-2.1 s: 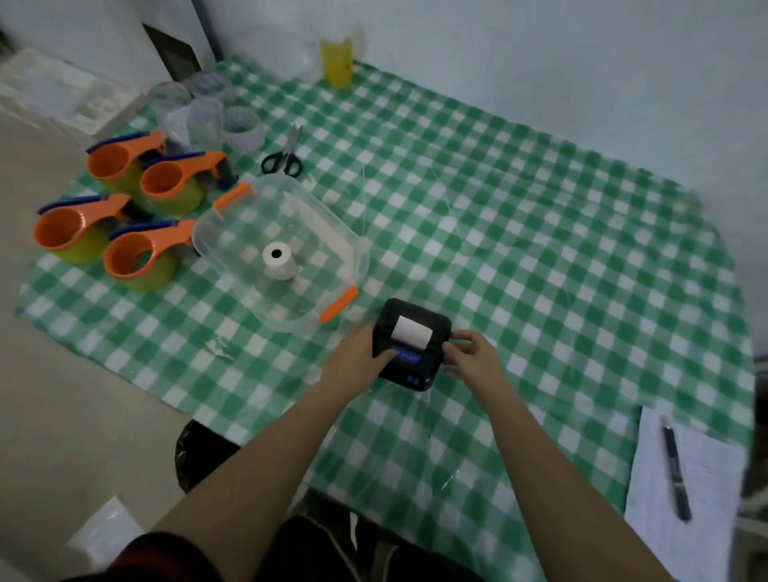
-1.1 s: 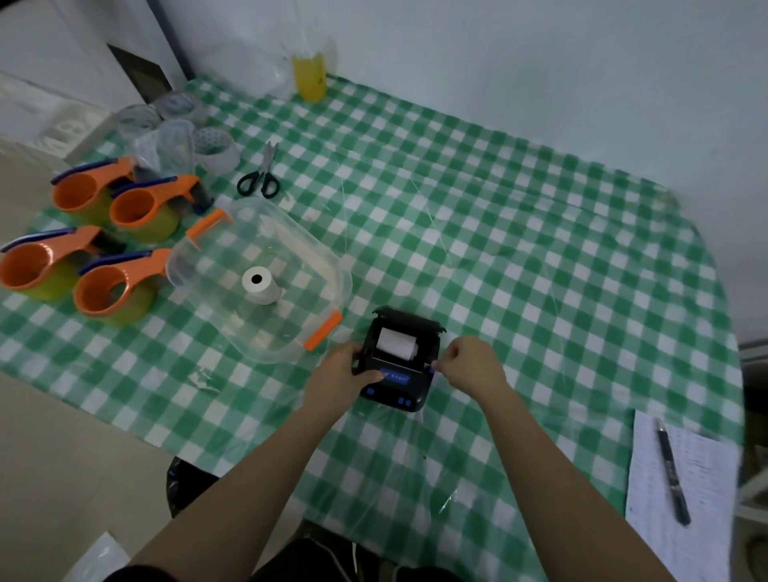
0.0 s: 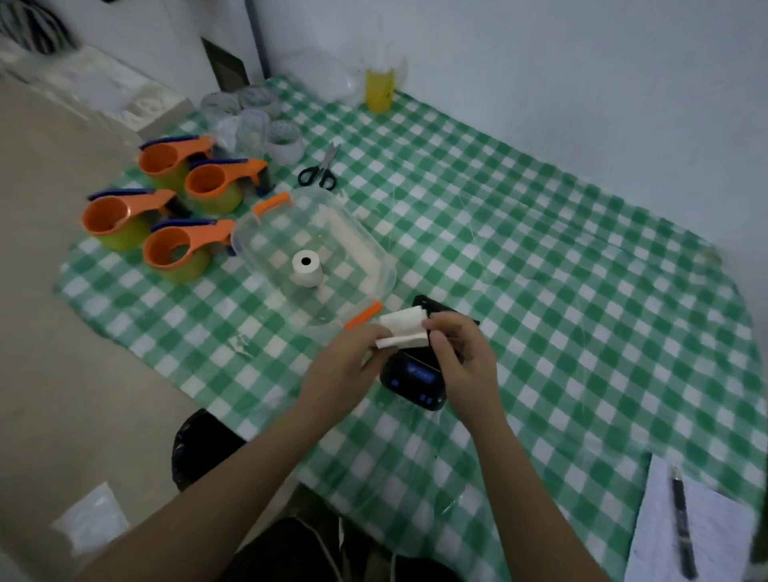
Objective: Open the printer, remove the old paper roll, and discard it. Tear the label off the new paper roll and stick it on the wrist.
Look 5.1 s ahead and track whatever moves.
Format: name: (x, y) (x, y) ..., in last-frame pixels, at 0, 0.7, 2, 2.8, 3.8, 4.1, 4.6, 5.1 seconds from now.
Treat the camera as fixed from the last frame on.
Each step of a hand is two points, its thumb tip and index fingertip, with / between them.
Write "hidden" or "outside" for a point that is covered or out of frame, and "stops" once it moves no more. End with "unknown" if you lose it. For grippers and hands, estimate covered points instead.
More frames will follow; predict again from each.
thin, nearly empty paper roll: (403, 330) (103, 450) hidden hidden hidden hidden hidden hidden
full white paper roll: (307, 268) (307, 268) (309, 263) (299, 222) (327, 231) (333, 239) (339, 250) (353, 260)
red-bordered white label: hidden hidden hidden hidden (337, 248) (340, 252) (352, 253) (359, 249)
left hand: (392, 347)/(390, 341) (99, 462)/(100, 460) (247, 257)/(254, 245) (282, 210)/(298, 199) (325, 214)/(341, 196) (335, 223)/(345, 206) (344, 253)/(350, 230) (341, 264)/(349, 226)
right hand: (435, 331)/(425, 325) (170, 399)/(162, 401) (308, 280)/(301, 249) (284, 238)/(299, 189) (346, 220)/(339, 218) (349, 227)/(340, 222) (361, 234)/(349, 235) (373, 231)/(360, 234)

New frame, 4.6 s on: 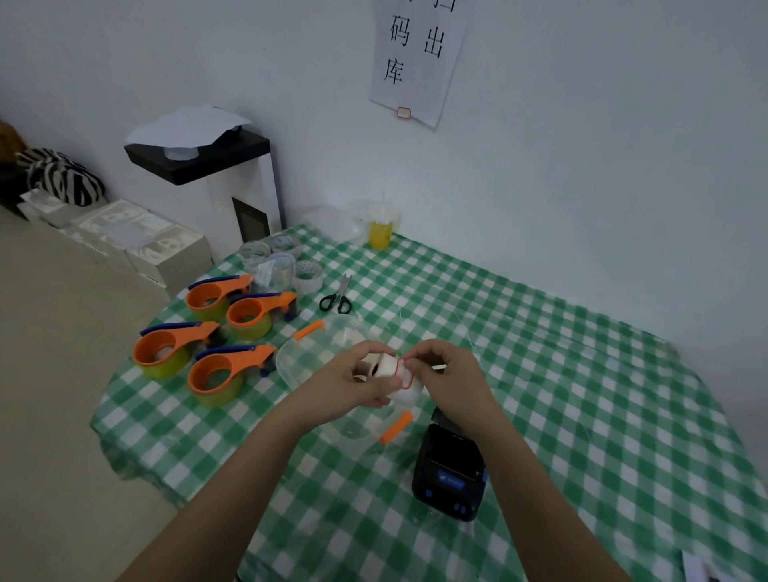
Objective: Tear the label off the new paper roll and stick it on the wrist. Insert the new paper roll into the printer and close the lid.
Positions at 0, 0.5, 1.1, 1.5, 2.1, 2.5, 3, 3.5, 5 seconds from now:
full white paper roll: (391, 373) (401, 380) (382, 373) (388, 324) (394, 334) (408, 352) (444, 400) (461, 431) (461, 455)
red-bordered white label: (403, 376) (408, 372) (462, 323) (387, 369) (375, 384) (369, 393) (370, 412) (401, 423) (423, 477)
left hand: (400, 376)/(400, 357) (397, 385)/(395, 353) (386, 379)/(373, 352) (397, 330)/(379, 299) (405, 337)/(383, 318) (420, 359)/(403, 333) (446, 411)/(444, 377) (464, 410)/(456, 414) (448, 448)/(448, 446)
right hand: (408, 360)/(401, 362) (416, 357)/(410, 361) (470, 318)/(466, 318) (389, 367)/(391, 369) (379, 396)/(372, 366) (406, 419)/(393, 378) (451, 414)/(451, 385) (462, 445)/(470, 416) (461, 463)/(469, 439)

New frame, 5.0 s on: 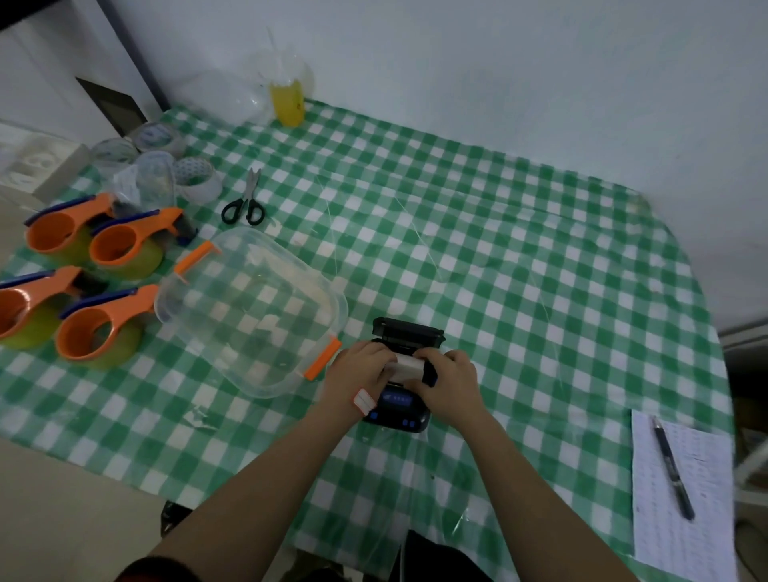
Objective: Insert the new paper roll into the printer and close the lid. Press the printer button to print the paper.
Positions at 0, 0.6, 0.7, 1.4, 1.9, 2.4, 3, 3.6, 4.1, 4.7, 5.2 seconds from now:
red-bordered white label: (364, 402) (363, 406) (363, 408) (357, 423) (357, 432) (353, 420) (328, 424) (336, 428) stops
left hand: (389, 367)/(390, 363) (385, 375)/(383, 388) (389, 374)/(385, 387) (383, 389)/(379, 398) (383, 394)/(377, 402) (393, 392)/(396, 355) (371, 412)/(362, 367) (372, 414)/(371, 381) (373, 414)/(369, 382) stops
right hand: (406, 378)/(415, 349) (414, 386)/(414, 388) (412, 390)/(414, 388) (426, 359)/(424, 354) (424, 380)/(419, 371) (430, 370)/(421, 370) (435, 404)/(437, 372) (429, 409)/(452, 373) (429, 409)/(446, 376) stops

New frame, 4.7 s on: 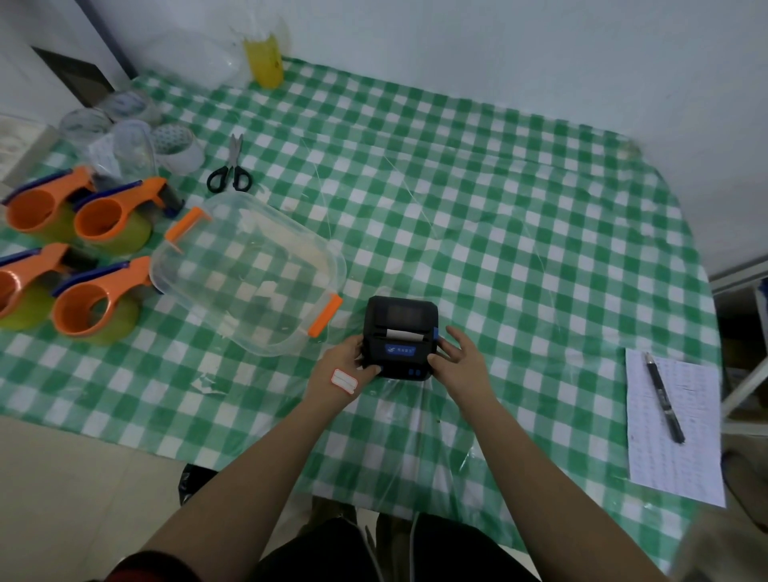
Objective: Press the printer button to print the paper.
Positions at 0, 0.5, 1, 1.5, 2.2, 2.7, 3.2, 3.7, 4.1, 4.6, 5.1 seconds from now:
left hand: (378, 369)/(369, 342) (378, 369)/(370, 342) (379, 369)/(369, 342) (379, 369)/(371, 343) (367, 360)/(364, 341) stops
right hand: (432, 360)/(447, 330) (432, 360)/(446, 329) (432, 361)/(446, 330) (433, 361)/(447, 334) (429, 375)/(434, 352) (429, 376)/(435, 352) (420, 371)/(435, 353) stops

